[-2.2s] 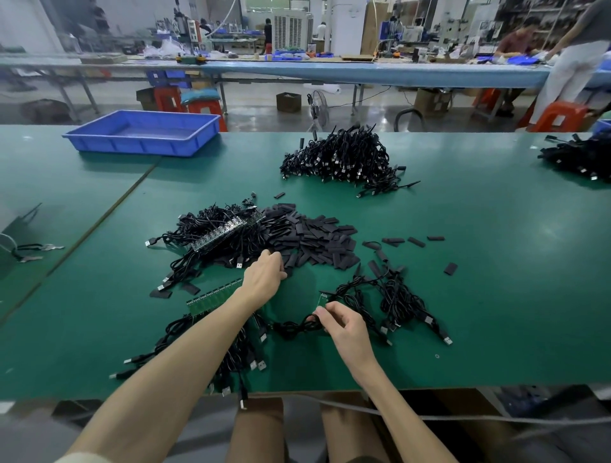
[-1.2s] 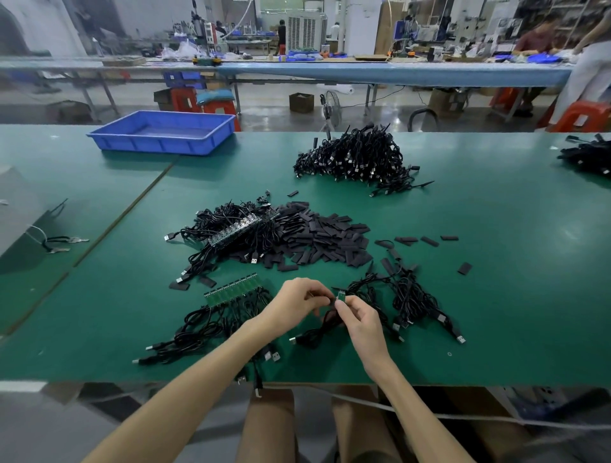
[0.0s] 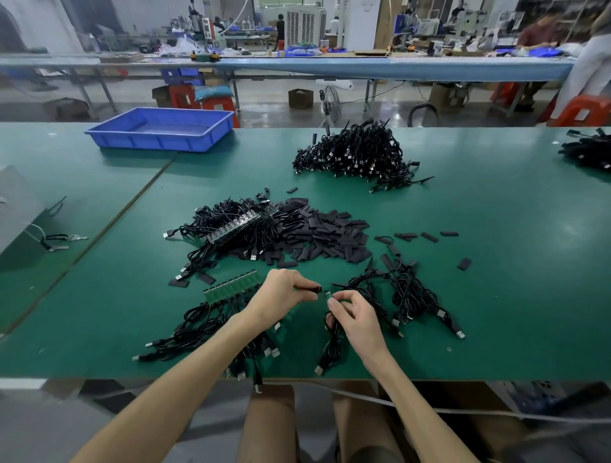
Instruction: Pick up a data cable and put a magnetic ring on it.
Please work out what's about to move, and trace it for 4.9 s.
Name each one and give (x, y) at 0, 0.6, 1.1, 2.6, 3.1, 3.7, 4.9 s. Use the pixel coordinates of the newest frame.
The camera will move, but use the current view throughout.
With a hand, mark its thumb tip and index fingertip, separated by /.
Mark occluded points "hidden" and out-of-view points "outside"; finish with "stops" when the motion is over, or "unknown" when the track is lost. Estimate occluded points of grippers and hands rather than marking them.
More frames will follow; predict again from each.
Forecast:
small black sleeve (magnetic ring): (315, 289) (315, 296) (313, 305) hidden (315, 310) (314, 307) (313, 313)
left hand: (315, 295)/(318, 285) (311, 297)/(319, 287) (290, 299)/(318, 289) (309, 307)/(322, 312) (311, 311)/(310, 312) (310, 306)/(316, 303) (291, 308)/(312, 307)
right hand: (330, 299)/(330, 302) (331, 300)/(330, 308) (326, 303)/(326, 310) (322, 305)/(328, 312) (321, 315)/(319, 310) (324, 311)/(326, 310) (315, 316)/(321, 316)

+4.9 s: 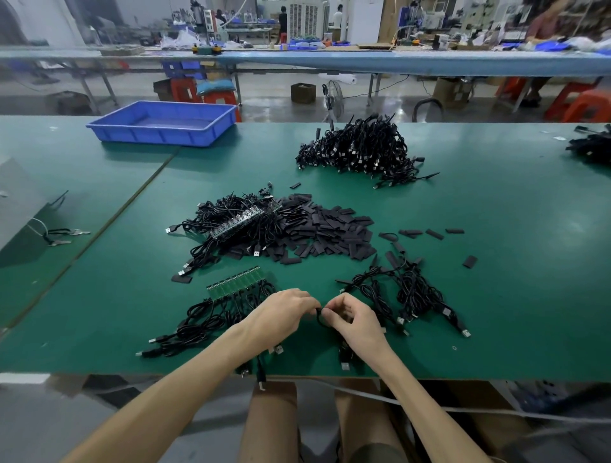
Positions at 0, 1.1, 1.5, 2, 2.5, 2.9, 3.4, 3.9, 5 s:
black coiled USB cable: (345, 347) (343, 344) (344, 345) (345, 346) (345, 347) (345, 347) (345, 347) (345, 346) (358, 314)
small black sleeve (magnetic ring): (317, 310) (317, 313) (317, 314) (316, 317) (316, 316) (316, 318) (317, 317) (319, 315) (341, 282)
left hand: (295, 305)/(317, 304) (309, 313)/(319, 315) (311, 316)/(317, 315) (312, 319)/(318, 317) (312, 320)/(318, 318) (316, 319)/(319, 321) (312, 315)/(322, 313) (317, 313)/(325, 311) (278, 267)/(289, 255)
right hand: (319, 313)/(326, 313) (321, 313)/(325, 310) (321, 314)/(326, 311) (319, 318)/(326, 315) (319, 319)/(326, 318) (320, 319)/(327, 318) (321, 317)/(329, 316) (323, 315)/(330, 315) (349, 285)/(352, 280)

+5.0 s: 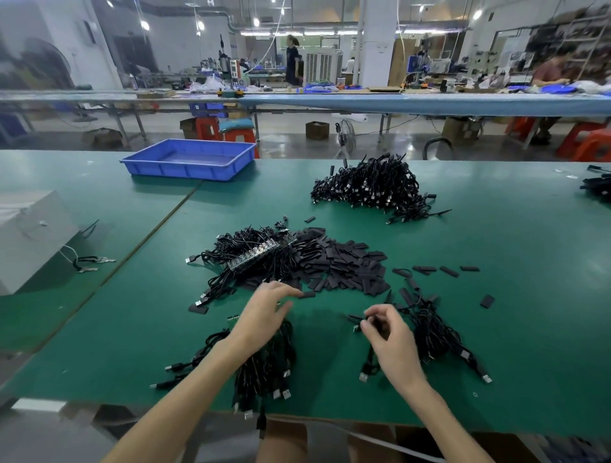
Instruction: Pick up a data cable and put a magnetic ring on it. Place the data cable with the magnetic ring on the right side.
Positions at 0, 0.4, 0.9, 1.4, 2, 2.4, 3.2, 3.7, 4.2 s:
black coiled USB cable: (371, 353) (395, 344) hidden hidden hidden hidden hidden hidden hidden
green circuit board strip with attached cables: (258, 358) (253, 358) (289, 355) (295, 364) (306, 370) (290, 369) (251, 354) (236, 338) (236, 338)
black coiled USB cable: hidden hidden hidden hidden hidden hidden (322, 349) (324, 355) (326, 364)
left hand: (291, 302)/(302, 290) (274, 319)/(264, 303) (305, 327)/(310, 313) (320, 326)/(316, 321) (329, 325)/(323, 328) (329, 325)/(323, 324) (258, 307)/(260, 312) (295, 293)/(296, 283) (310, 296)/(308, 293)
right hand: (361, 322)/(364, 318) (397, 315)/(403, 305) (336, 328)/(337, 314) (330, 341)/(330, 343) (330, 342)/(328, 345) (331, 342)/(330, 348) (365, 325)/(355, 325) (364, 327)/(353, 316) (358, 325)/(351, 319)

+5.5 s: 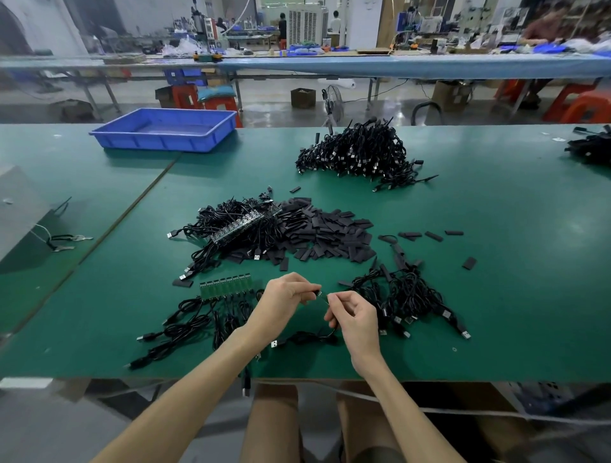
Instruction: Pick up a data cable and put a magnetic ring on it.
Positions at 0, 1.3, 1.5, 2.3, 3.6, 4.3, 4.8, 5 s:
black coiled USB cable: (309, 338) (309, 340) (310, 341) (308, 346) (303, 347) (303, 354) stops
small black sleeve (magnetic ring): (315, 292) (316, 305) (318, 305) (307, 306) (310, 303) (312, 310) stops
left hand: (301, 292)/(317, 286) (291, 301)/(315, 296) (302, 307)/(318, 297) (295, 308)/(303, 300) (300, 303)/(310, 296) (288, 315)/(309, 306) (297, 321)/(307, 303) (304, 318)/(308, 307)
right hand: (331, 297)/(327, 303) (328, 300)/(323, 307) (329, 299)/(324, 307) (326, 301)/(322, 310) (320, 301)/(318, 306) (313, 313)/(319, 318) stops

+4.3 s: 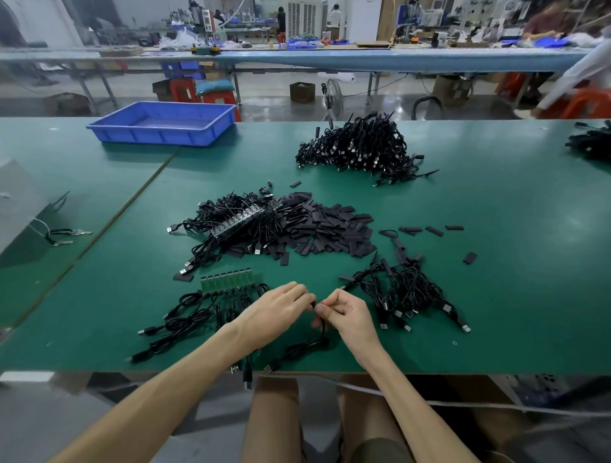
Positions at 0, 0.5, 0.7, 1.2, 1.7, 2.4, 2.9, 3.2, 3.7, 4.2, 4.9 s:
black coiled USB cable: (305, 347) (304, 348) (304, 349) (304, 351) (300, 348) (307, 351) (313, 353) (310, 358) (313, 358) (335, 362) (337, 361)
left hand: (290, 308)/(310, 299) (298, 315)/(309, 297) (306, 311)/(310, 301) (286, 310)/(309, 300) (280, 299)/(304, 290) (283, 302)/(305, 297) (302, 308)/(308, 301) (299, 310)/(308, 300) (294, 312)/(310, 298) (295, 310)/(309, 312) (302, 314)/(309, 316)

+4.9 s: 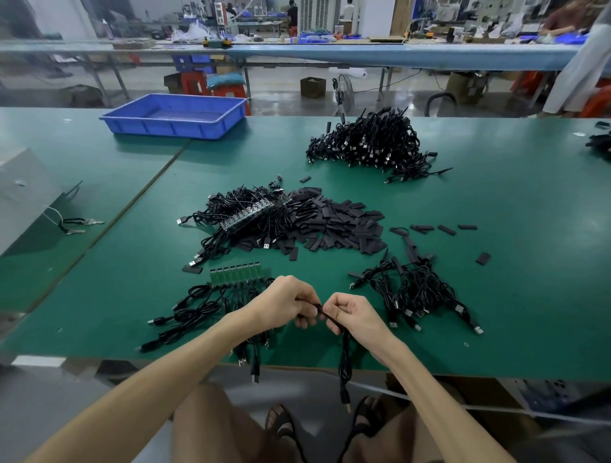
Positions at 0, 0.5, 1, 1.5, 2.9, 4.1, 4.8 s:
small black sleeve (magnetic ring): (318, 308) (316, 308) (327, 298) (330, 302) (324, 300) (317, 310) (313, 310)
left hand: (310, 311)/(317, 313) (315, 317)/(319, 311) (308, 301)/(322, 292) (317, 304)/(327, 295) (321, 301)/(321, 295) (316, 309)/(315, 311) (310, 310)/(316, 313)
right hand: (321, 306)/(325, 317) (321, 306)/(325, 317) (331, 294)/(327, 307) (329, 299)/(330, 310) (331, 297)/(328, 310) (318, 311)/(319, 317) (318, 311)/(320, 319)

